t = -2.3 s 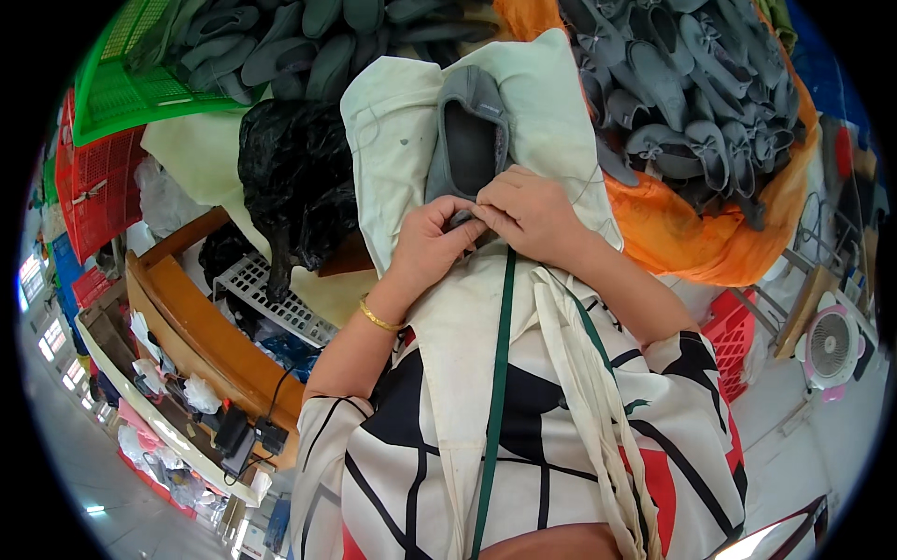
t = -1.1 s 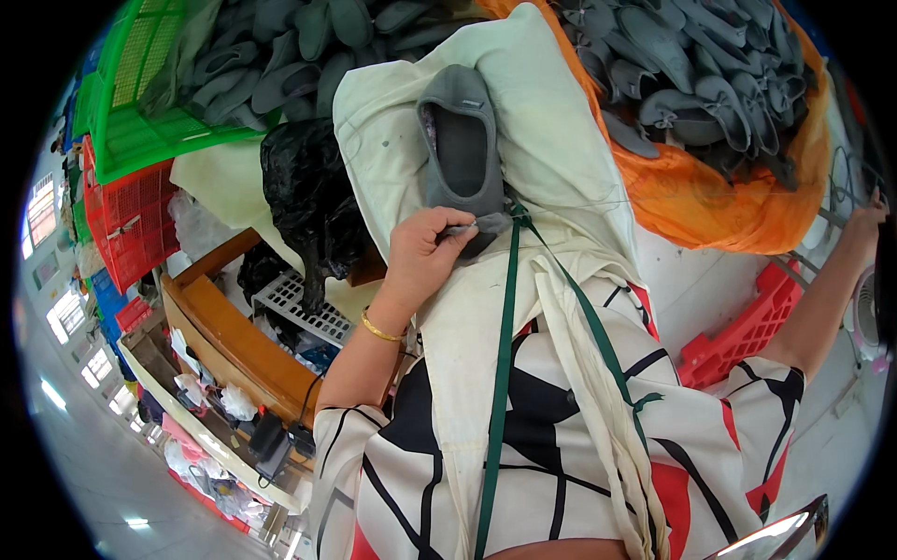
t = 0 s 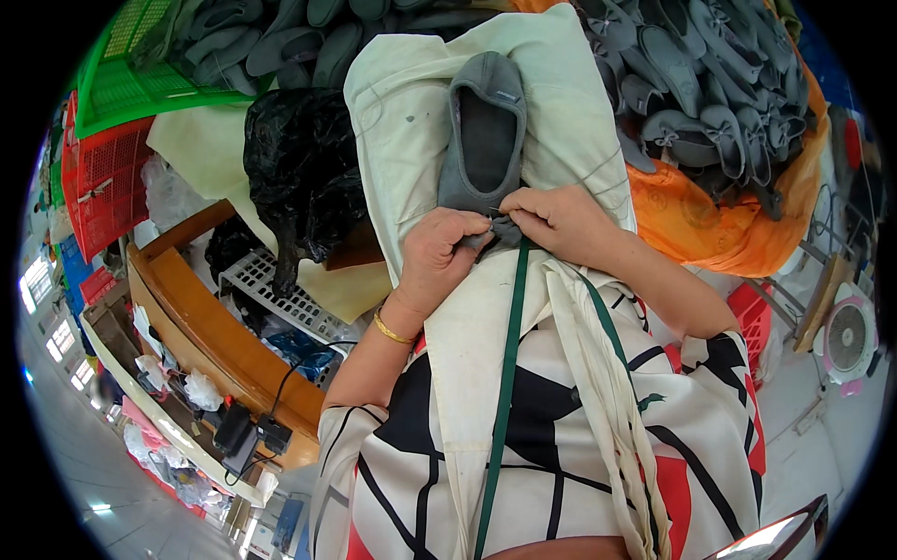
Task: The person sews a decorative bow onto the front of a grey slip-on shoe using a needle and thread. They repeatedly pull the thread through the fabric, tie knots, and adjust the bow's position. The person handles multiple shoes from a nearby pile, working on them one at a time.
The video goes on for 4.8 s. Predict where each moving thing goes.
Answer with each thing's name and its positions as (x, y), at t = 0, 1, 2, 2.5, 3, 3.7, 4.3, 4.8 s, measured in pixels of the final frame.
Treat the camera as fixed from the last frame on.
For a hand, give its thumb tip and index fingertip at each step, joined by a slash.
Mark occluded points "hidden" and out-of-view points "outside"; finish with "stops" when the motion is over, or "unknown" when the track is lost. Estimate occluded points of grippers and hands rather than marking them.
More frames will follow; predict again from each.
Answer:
grey slip-on shoe with bow: (484, 151) (481, 147) (487, 132) (484, 149) stops
sewing needle with grey thread: (500, 211) (493, 209) (469, 155) (772, 56) (805, 65) (494, 216) (493, 217) (484, 215)
right hand: (518, 217)/(510, 210) (499, 208)/(501, 199) (461, 170)/(465, 175) (805, 66)/(806, 76) (778, 64)/(769, 39) (511, 230)/(511, 224) (512, 231)/(509, 225) (496, 225)/(500, 217)

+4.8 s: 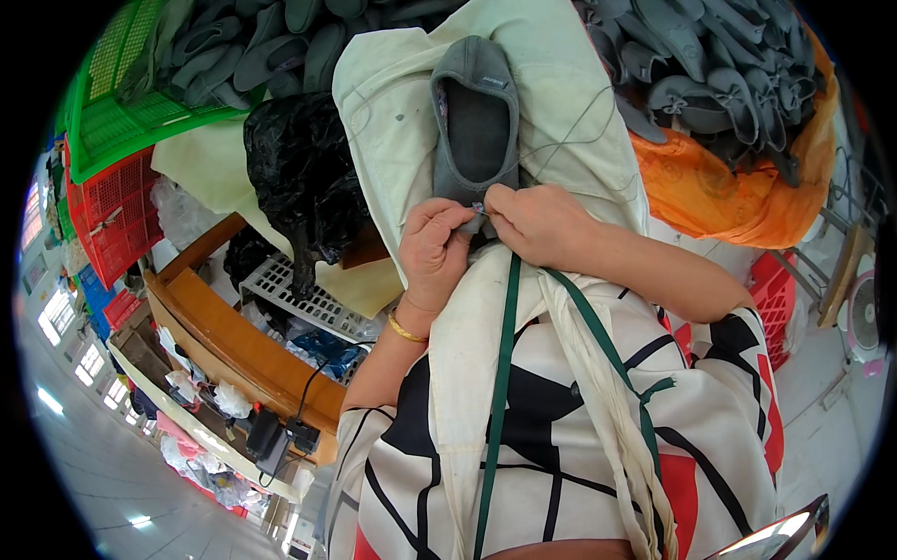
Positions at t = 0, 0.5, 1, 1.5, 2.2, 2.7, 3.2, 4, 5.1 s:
grey slip-on shoe with bow: (475, 137) (476, 136) (475, 137) (475, 135) (474, 127) (477, 137) (480, 135) (470, 130) (359, 167)
sewing needle with grey thread: (484, 207) (483, 206) (483, 209) (479, 202) (447, 195) outside (788, 33) (471, 140) (664, 64)
left hand: (469, 225)/(469, 214) (467, 228)/(463, 213) (466, 228)/(464, 213) (465, 230)/(466, 209) (474, 231)/(478, 212) (474, 228)/(479, 206) (467, 230)/(478, 208) (467, 224)/(474, 205) (266, 153)/(267, 125)
right hand: (497, 217)/(501, 208) (496, 218)/(503, 210) (498, 220)/(500, 212) (489, 206)/(495, 197) (449, 198)/(462, 192) unknown

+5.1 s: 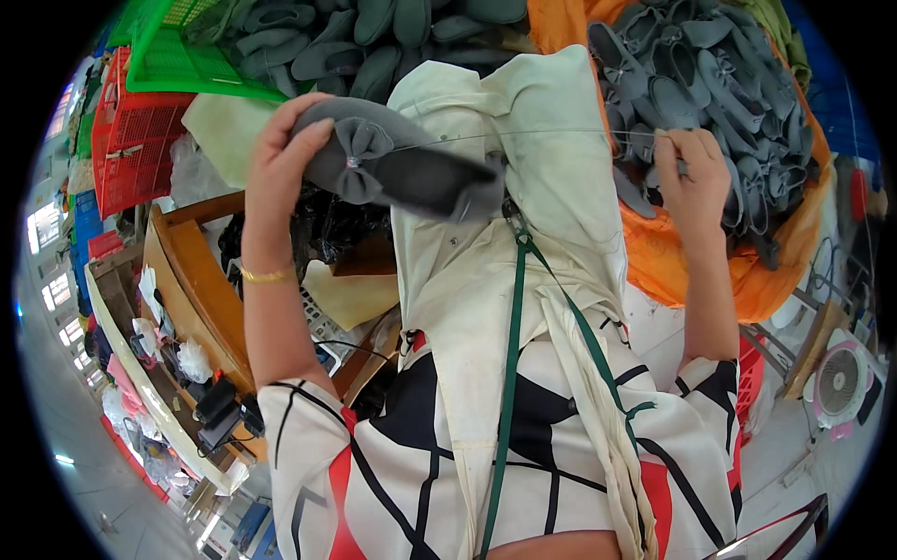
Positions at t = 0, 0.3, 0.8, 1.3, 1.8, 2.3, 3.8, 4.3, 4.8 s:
grey slip-on shoe with bow: (399, 164) (442, 197) (444, 181) (443, 171) (449, 176) (449, 174) (442, 181) (453, 184) (447, 180)
sewing needle with grey thread: (656, 133) (635, 158) (439, 137) (460, 121) (457, 129) (496, 148) (653, 206) (503, 145) (442, 148)
left hand: (330, 125)/(337, 104) (417, 104)/(416, 96) (428, 149)/(410, 156) (433, 159)/(426, 147) (435, 164)/(432, 155) (426, 129)/(425, 139) (395, 131)/(386, 130) (458, 129)/(420, 127) (423, 138)/(416, 138)
right hand: (657, 139)/(662, 143) (638, 167)/(643, 162) (452, 137)/(458, 124) (458, 157)/(452, 140) (455, 161)/(459, 148) (498, 156)/(514, 156) (660, 213)/(660, 212) (511, 147)/(506, 150) (456, 159)/(452, 163)

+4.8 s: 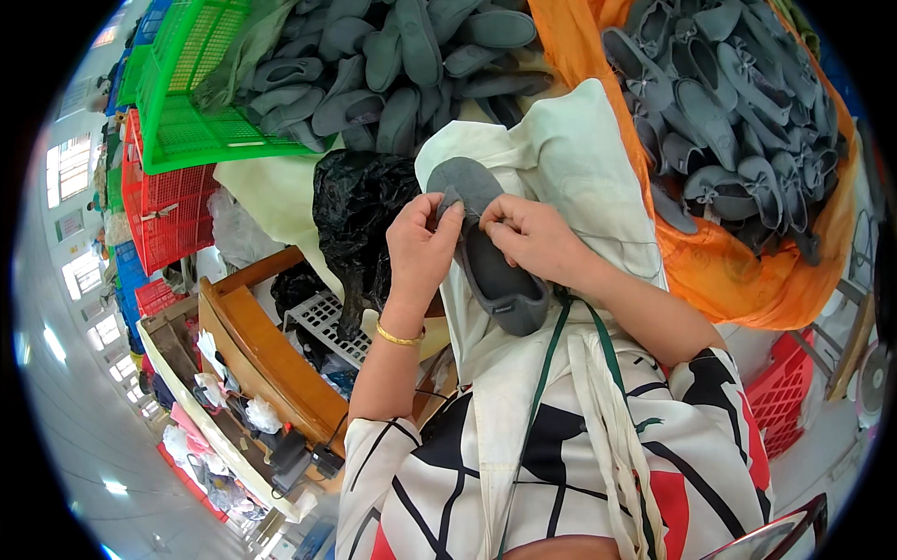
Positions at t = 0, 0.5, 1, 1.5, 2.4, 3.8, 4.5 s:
sewing needle with grey thread: (478, 218) (474, 218) (468, 214) (467, 212) (452, 199) (525, 176) (563, 154)
left hand: (458, 208)/(451, 207) (455, 207)/(450, 208) (451, 203)/(452, 213) (452, 202)/(455, 211) (461, 204)/(463, 208) (434, 196)/(437, 221) (433, 200)/(430, 220)
right hand: (494, 230)/(491, 231) (493, 228)/(489, 226) (482, 229)/(484, 220) (490, 226)/(487, 217) (463, 191)/(470, 193) (523, 196)/(528, 189) (566, 152)/(567, 185)

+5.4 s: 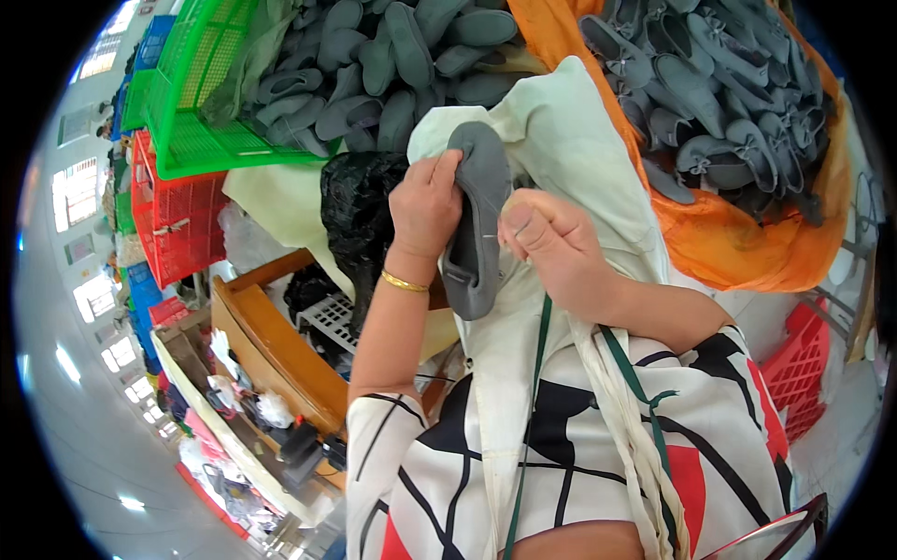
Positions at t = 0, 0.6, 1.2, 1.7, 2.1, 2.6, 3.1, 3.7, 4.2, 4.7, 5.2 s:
grey slip-on shoe with bow: (476, 221) (525, 264) (535, 264) (526, 263) (524, 259) (527, 253) (527, 252) (530, 254) (521, 250) (531, 257) (525, 262)
sewing needle with grey thread: (495, 235) (590, 219) (658, 190) (537, 201) (530, 200) (723, 166) (800, 208) (864, 264) (619, 197) (554, 226) (535, 217)
left hand: (448, 177)/(459, 153) (522, 196)/(518, 197) (532, 209)/(533, 217) (533, 210)/(533, 223) (523, 203)/(523, 211) (510, 199)/(512, 210) (519, 201)/(516, 200) (529, 204)/(522, 195) (513, 199)/(506, 191) (543, 209)/(545, 225) (525, 197)/(529, 205)
right hand: (516, 203)/(514, 244) (596, 242)/(597, 223) (664, 229)/(665, 216) (551, 202)/(549, 197) (544, 203)/(540, 195) (734, 161)/(739, 167) (815, 206)/(812, 208) (862, 254)/(859, 256) (629, 199)/(629, 185) (556, 245)/(563, 240) (547, 222)/(542, 215)

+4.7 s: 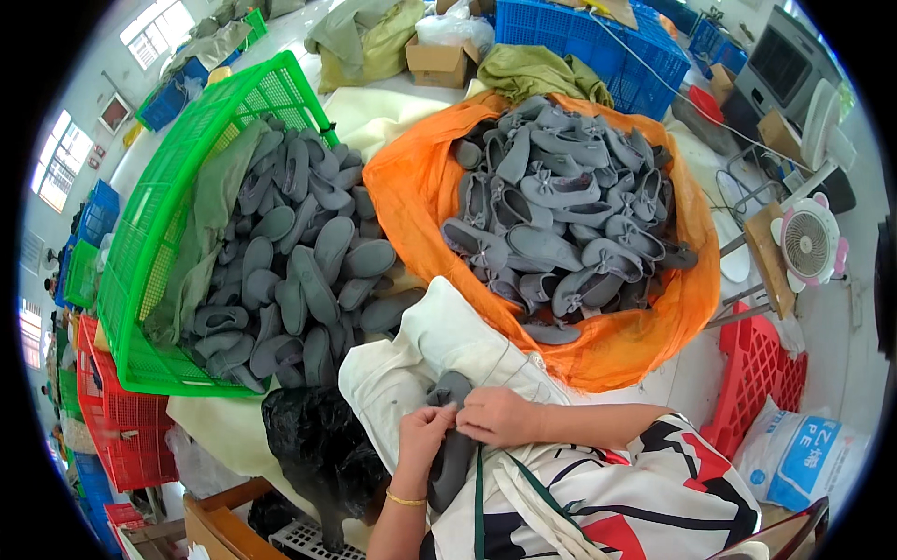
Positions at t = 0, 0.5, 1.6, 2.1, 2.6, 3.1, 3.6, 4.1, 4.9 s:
sewing needle with grey thread: (458, 417) (434, 424) (427, 405) (419, 406) (554, 241) (666, 175) (689, 142) (731, 137) (466, 388)
left hand: (449, 407)/(455, 419) (433, 403)/(438, 408) (432, 415)/(435, 419) (427, 407)/(432, 408) (435, 412)/(435, 411) (436, 410)/(435, 409) (445, 405)/(442, 407) (442, 397)/(441, 400) (431, 395)/(429, 398)
right hand: (465, 430)/(469, 424) (453, 416)/(448, 413) (448, 400)/(444, 398) (438, 403)/(433, 400) (565, 235)/(563, 236) (688, 165)/(686, 170) (697, 156)/(692, 155) (722, 151)/(716, 141) (473, 432)/(487, 409)

